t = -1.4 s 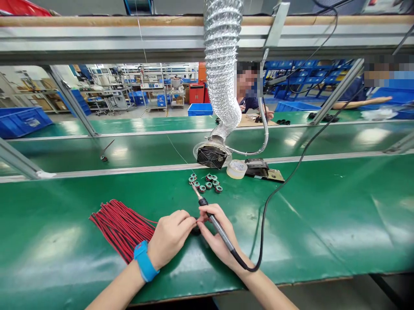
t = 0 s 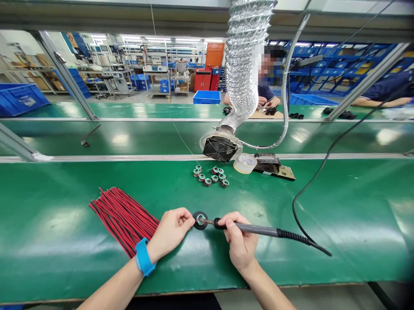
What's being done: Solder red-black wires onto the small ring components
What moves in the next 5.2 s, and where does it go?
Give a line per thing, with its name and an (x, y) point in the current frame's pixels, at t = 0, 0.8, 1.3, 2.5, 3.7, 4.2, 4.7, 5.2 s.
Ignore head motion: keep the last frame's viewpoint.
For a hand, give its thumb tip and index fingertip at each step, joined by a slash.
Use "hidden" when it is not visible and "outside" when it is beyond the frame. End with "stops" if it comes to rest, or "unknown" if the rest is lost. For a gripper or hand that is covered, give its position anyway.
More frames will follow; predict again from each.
soldering iron: (252, 229) (251, 226) (250, 226) (229, 228) (216, 227) (220, 223) stops
small ring component: (201, 220) (201, 220) (201, 220) (201, 221) (168, 143) stops
small ring component: (196, 172) (196, 172) (196, 172) (196, 172) (196, 172) (196, 172) (187, 188) (199, 219)
red-black wire: hidden hidden hidden (175, 249) (146, 130) (164, 132) stops
left hand: (197, 218)/(193, 226) (197, 219)/(194, 226) (197, 220)/(194, 226) (197, 220)/(193, 225) (165, 149)/(164, 150) (185, 168)/(195, 161) (189, 192)/(189, 190) (202, 225)/(204, 220)
right hand: (228, 218)/(217, 226) (227, 216)/(218, 225) (226, 216)/(216, 223) (214, 213)/(208, 209) (211, 214)/(202, 201) (216, 211)/(209, 197) (214, 212)/(209, 198) (214, 215)/(207, 199)

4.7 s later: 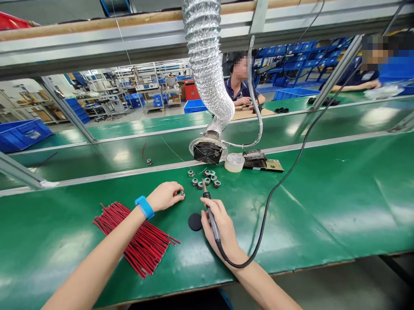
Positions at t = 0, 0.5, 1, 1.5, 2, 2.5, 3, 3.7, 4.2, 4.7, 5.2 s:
soldering iron: (212, 221) (211, 222) (207, 224) (210, 222) (209, 221) (213, 222) (211, 224) (213, 224) (228, 220) (233, 227) (234, 227)
small ring component: (182, 194) (195, 222) (194, 219) stops
red-black wire: hidden hidden hidden hidden hidden (170, 238) (146, 220) (150, 220) hidden hidden hidden
left hand: (184, 197)/(184, 196) (197, 226)/(199, 221) (197, 222)/(204, 218) (197, 225)/(203, 211) (192, 219)/(194, 204) (182, 242)/(177, 241) (188, 215)/(185, 222) (195, 212)/(191, 221) (190, 214)/(188, 221) stops
right hand: (206, 212)/(200, 199) (207, 215)/(198, 201) (206, 218)/(193, 204) (204, 217)/(195, 205) (204, 216)/(195, 204) (203, 212)/(196, 203) (197, 217)/(193, 208) (198, 213)/(196, 209) (211, 210)/(207, 207) (213, 219)/(206, 226) (214, 219)/(207, 226)

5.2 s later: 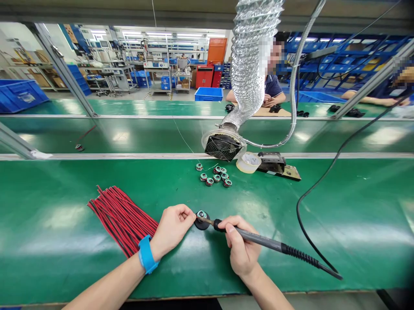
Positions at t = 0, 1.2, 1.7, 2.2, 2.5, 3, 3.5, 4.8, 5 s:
soldering iron: (252, 238) (218, 227) (254, 238) (251, 233) (250, 231) (221, 224) (223, 225) (228, 220) (228, 221)
small ring component: (202, 215) (202, 216) (201, 216) (201, 216) (201, 216) (201, 216) (200, 217) (157, 140) (157, 140)
small ring component: (199, 167) (199, 167) (199, 167) (199, 167) (199, 167) (199, 167) (199, 167) (197, 169) (187, 173)
red-black wire: hidden (182, 246) (170, 252) (166, 251) (173, 256) (197, 275) (164, 296) (147, 127) (147, 127)
left hand: (198, 214)/(195, 221) (198, 216)/(194, 222) (198, 217)/(195, 222) (198, 217)/(195, 222) (198, 217)/(194, 222) (197, 215)/(193, 221) (209, 223)/(202, 217) (197, 170)/(201, 168) (190, 176)/(188, 174)
right hand: (228, 224)/(217, 229) (205, 217)/(199, 204) (230, 220)/(219, 225) (228, 217)/(217, 224) (228, 212)/(217, 212) (211, 215)/(204, 201) (211, 215)/(209, 200) (221, 209)/(217, 197) (220, 211)/(216, 197)

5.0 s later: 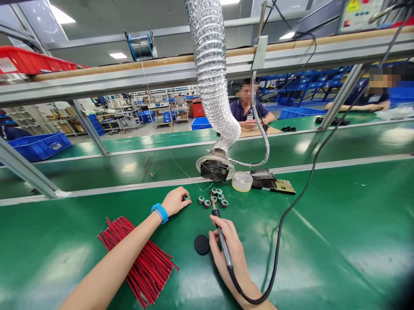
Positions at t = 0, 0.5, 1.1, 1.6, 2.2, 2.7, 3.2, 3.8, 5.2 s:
soldering iron: (223, 241) (224, 243) (223, 247) (224, 248) (223, 248) (220, 249) (250, 247) (247, 246) (219, 251)
small ring component: (187, 198) (204, 244) stops
red-black wire: hidden hidden (166, 257) (161, 236) (142, 251) (139, 268) (137, 261) (136, 260) (136, 255)
left hand: (190, 200)/(188, 199) (207, 253)/(210, 245) (174, 255)/(170, 263) (197, 240)/(196, 246) (204, 239)/(198, 243) (199, 233)/(195, 241) (198, 239)/(196, 247) stops
right hand: (215, 232)/(210, 218) (216, 233)/(210, 218) (213, 235)/(207, 219) (213, 233)/(208, 221) (206, 237)/(204, 224) (206, 235)/(202, 227) (226, 238)/(218, 245) (223, 236)/(216, 244) (202, 244)/(197, 229)

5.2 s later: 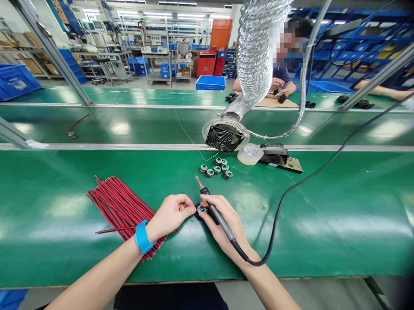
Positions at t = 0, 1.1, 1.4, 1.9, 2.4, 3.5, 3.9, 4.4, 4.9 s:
soldering iron: (221, 220) (253, 237) (257, 235) (220, 221) (224, 216) (222, 208) (228, 213) stops
small ring component: (202, 210) (202, 210) (202, 210) (200, 210) (201, 215) (152, 128) (102, 135) stops
small ring component: (203, 169) (203, 169) (203, 169) (203, 169) (203, 169) (203, 169) (203, 169) (193, 175) (189, 178)
red-black wire: (128, 228) (125, 229) (126, 229) (125, 234) (89, 271) (149, 114) (106, 120) stops
left hand: (199, 208)/(195, 213) (198, 209)/(194, 214) (198, 209)/(195, 214) (198, 208)/(194, 214) (206, 220)/(202, 210) (153, 135)/(155, 134) (193, 171)/(198, 162) (195, 180)/(192, 176) (192, 181)/(191, 178)
right hand: (203, 211)/(200, 197) (226, 216)/(217, 221) (230, 212)/(220, 213) (206, 210)/(198, 201) (210, 205)/(206, 196) (214, 202)/(211, 191) (218, 200)/(216, 188) stops

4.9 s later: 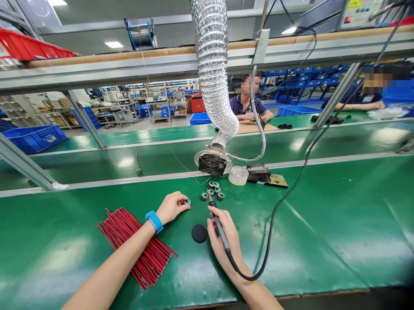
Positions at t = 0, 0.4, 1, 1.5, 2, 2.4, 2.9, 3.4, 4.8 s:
soldering iron: (221, 230) (223, 230) (221, 234) (221, 235) (222, 236) (224, 237) (246, 241) (243, 240) (248, 238)
small ring component: (188, 202) (199, 226) stops
red-black wire: hidden hidden (170, 252) (158, 235) (160, 231) (156, 229) (160, 235) stops
left hand: (191, 205)/(189, 203) (200, 228)/(201, 224) (179, 251)/(176, 251) (186, 229)/(185, 235) (202, 224)/(199, 233) (196, 227)/(194, 235) stops
right hand: (212, 219)/(208, 208) (214, 219)/(210, 208) (210, 221)/(206, 210) (206, 223)/(203, 212) (205, 224)/(204, 216) (208, 223)/(204, 216) (222, 231)/(217, 236) (219, 229)/(214, 236) (222, 227)/(216, 230)

